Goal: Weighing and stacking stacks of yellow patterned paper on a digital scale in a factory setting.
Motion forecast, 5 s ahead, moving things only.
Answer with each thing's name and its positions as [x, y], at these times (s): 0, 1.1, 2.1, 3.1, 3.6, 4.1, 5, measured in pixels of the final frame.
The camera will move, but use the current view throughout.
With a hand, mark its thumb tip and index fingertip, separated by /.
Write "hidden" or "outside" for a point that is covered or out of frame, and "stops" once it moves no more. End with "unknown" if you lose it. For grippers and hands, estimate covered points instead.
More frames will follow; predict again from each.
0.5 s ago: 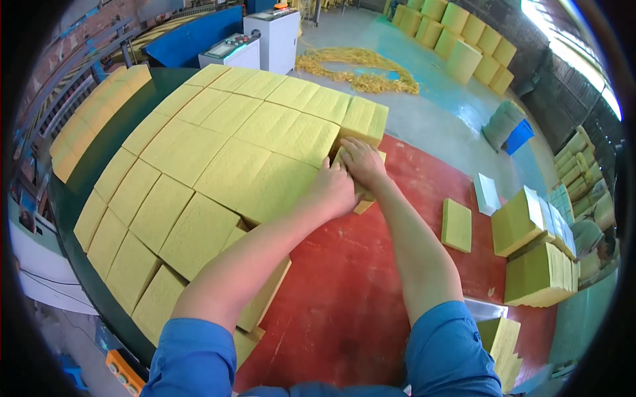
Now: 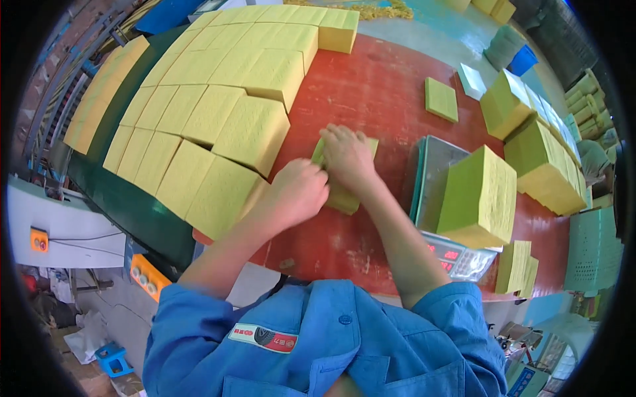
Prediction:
stack of yellow patterned paper: [345, 176] [336, 260] [314, 273] [505, 174] [502, 178] [485, 159] [497, 149]
stack of yellow patterned paper: [477, 197] [477, 197] [477, 197] [477, 197] [477, 197] [462, 216] [478, 197]
left hand: [323, 187]/[317, 182] [282, 281]/[291, 272] [290, 293]/[293, 274] [525, 161]/[495, 150] [521, 165]/[494, 158] [470, 162]/[469, 157] [371, 195]/[373, 184]
right hand: [327, 148]/[325, 131] [364, 274]/[382, 250] [348, 292]/[337, 283] [518, 214]/[504, 207] [512, 222]/[500, 211] [516, 186]/[495, 169] [533, 249]/[522, 226]

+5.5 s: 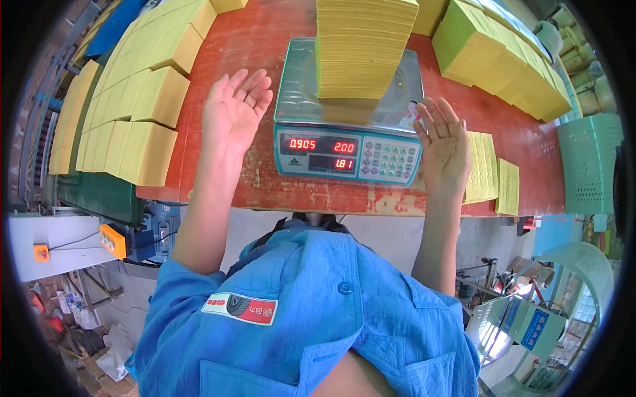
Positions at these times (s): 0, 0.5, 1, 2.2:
stack of yellow patterned paper: [366, 22] [366, 22] [334, 22] outside
stack of yellow patterned paper: [355, 71] [355, 71] [332, 91] [444, 25]
left hand: [227, 77]/[245, 74] [240, 22]/[266, 33] outside/[334, 4] outside
right hand: [464, 121]/[439, 100] [447, 89]/[428, 75] [381, 31]/[360, 27] [464, 37]/[444, 32]

